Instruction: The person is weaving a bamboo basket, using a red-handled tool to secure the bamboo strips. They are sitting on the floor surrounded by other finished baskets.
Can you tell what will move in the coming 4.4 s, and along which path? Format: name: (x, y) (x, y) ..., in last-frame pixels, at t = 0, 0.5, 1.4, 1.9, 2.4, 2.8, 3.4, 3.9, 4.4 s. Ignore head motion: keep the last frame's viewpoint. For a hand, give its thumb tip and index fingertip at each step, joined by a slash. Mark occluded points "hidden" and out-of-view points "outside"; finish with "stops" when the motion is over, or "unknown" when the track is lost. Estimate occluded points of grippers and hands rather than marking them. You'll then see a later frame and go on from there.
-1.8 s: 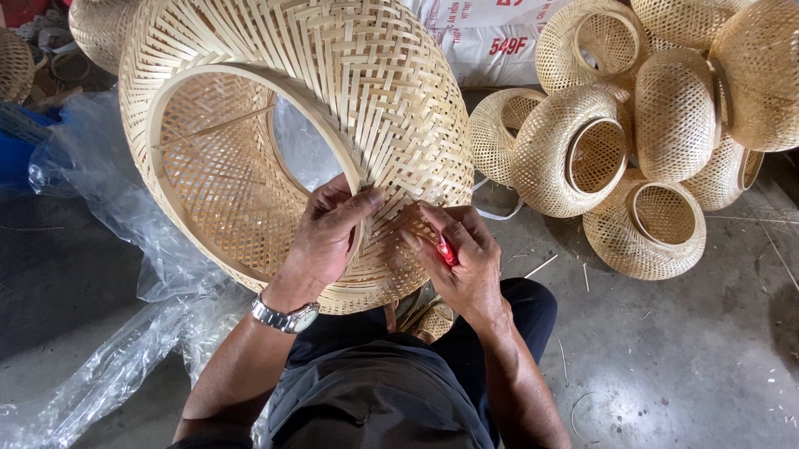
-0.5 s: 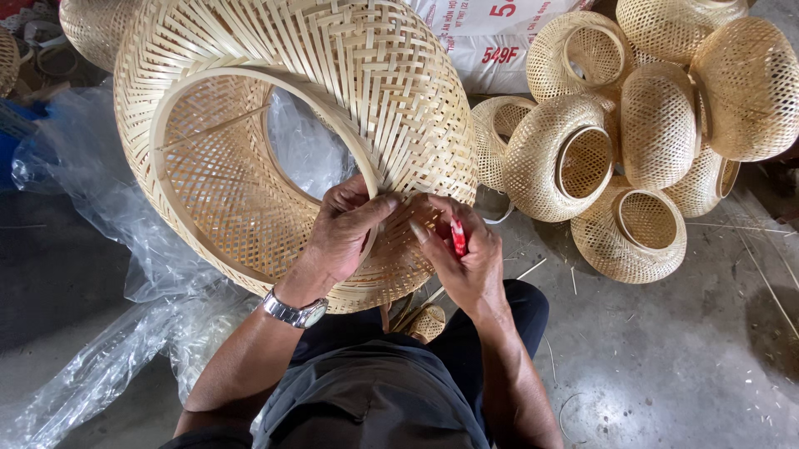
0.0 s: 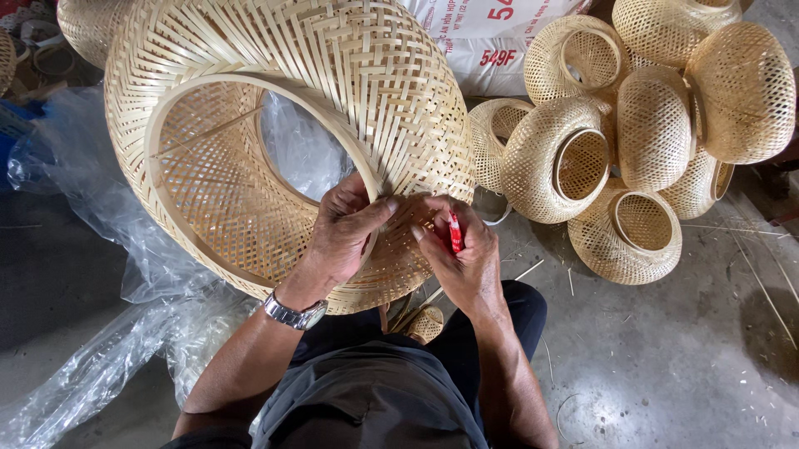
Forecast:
large woven bamboo basket: (288, 147) (286, 147) (285, 148) (283, 145) (280, 138) (285, 135) (272, 143) (263, 139) (252, 144)
knife with red-wrapped handle: (456, 237) (451, 238) (434, 263) (433, 258) (465, 244) (460, 241) (478, 251) (423, 277) (423, 279)
left hand: (390, 205)/(392, 191) (387, 204)/(391, 186) (376, 193)/(380, 173) (371, 189)/(375, 171) (354, 181)/(350, 166) (357, 158)/(356, 151) (384, 192)/(351, 131) (389, 207)/(367, 151) (387, 213)/(361, 156)
right hand: (417, 230)/(428, 202) (415, 231)/(424, 204) (387, 253)/(424, 196) (385, 249)/(413, 192) (431, 233)/(461, 198) (439, 219)/(456, 179) (447, 235)/(445, 209) (401, 263)/(395, 262) (403, 267)/(400, 270)

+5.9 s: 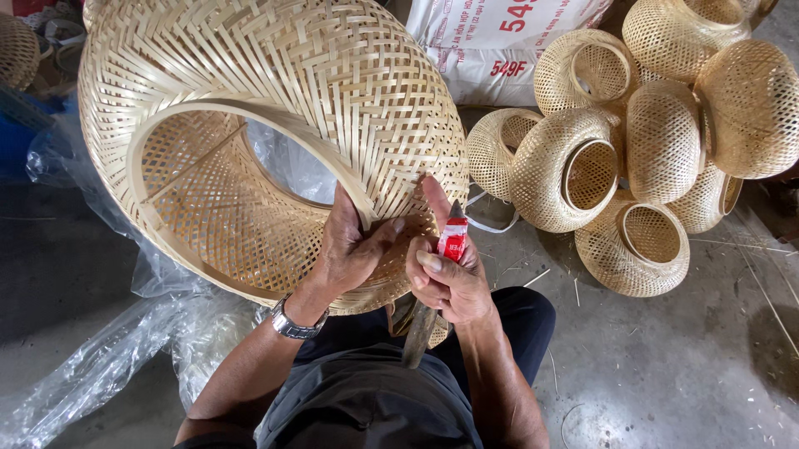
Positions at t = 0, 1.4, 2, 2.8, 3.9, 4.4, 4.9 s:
large woven bamboo basket: (273, 143) (254, 151) (298, 154) (298, 148) (290, 147) (286, 146) (282, 148)
knife with red-wrapped handle: (439, 277) (466, 278) (481, 259) (480, 264) (491, 276) (487, 285) (467, 291)
left hand: (397, 222)/(372, 164) (387, 217)/(365, 153) (410, 220)/(392, 158) (417, 224)/(415, 178) (420, 227)/(411, 182) (414, 225)/(408, 183) (401, 224)/(396, 189)
right hand: (429, 258)/(429, 182) (471, 229)/(468, 202) (462, 248)/(479, 213) (444, 257)/(457, 220) (442, 262)/(459, 226) (447, 271)/(458, 241) (443, 278)/(444, 260)

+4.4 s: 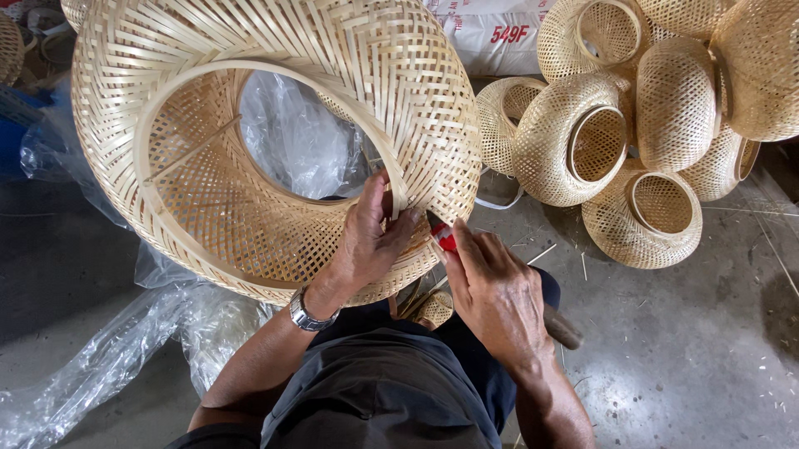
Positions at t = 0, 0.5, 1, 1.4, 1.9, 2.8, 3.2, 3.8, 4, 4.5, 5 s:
large woven bamboo basket: (276, 131) (271, 133) (272, 135) (268, 137) (264, 134) (262, 132) (261, 135) (246, 138) (244, 139) (234, 145) (229, 143)
knife with red-wrapped handle: (489, 268) (469, 276) (468, 274) (472, 275) (485, 279) (478, 277) (474, 278) (473, 277) (469, 276) (454, 271) (462, 272)
left hand: (413, 210)/(405, 166) (400, 208)/(392, 173) (399, 213)/(390, 176) (400, 216)/(391, 174) (402, 217)/(393, 178) (400, 209)/(385, 168) (400, 208)/(388, 173) (402, 207)/(386, 166) (401, 205)/(383, 165) (400, 199)/(384, 175) (393, 196)/(381, 178)
right hand: (448, 256)/(459, 224) (444, 263)/(445, 244) (444, 260)/(445, 240) (447, 257)/(452, 248) (451, 259)/(459, 253) (447, 256)/(456, 251) (440, 257)/(448, 250) (439, 252)/(450, 233) (437, 247)/(447, 234) (434, 245)/(439, 233) (443, 249)/(443, 232)

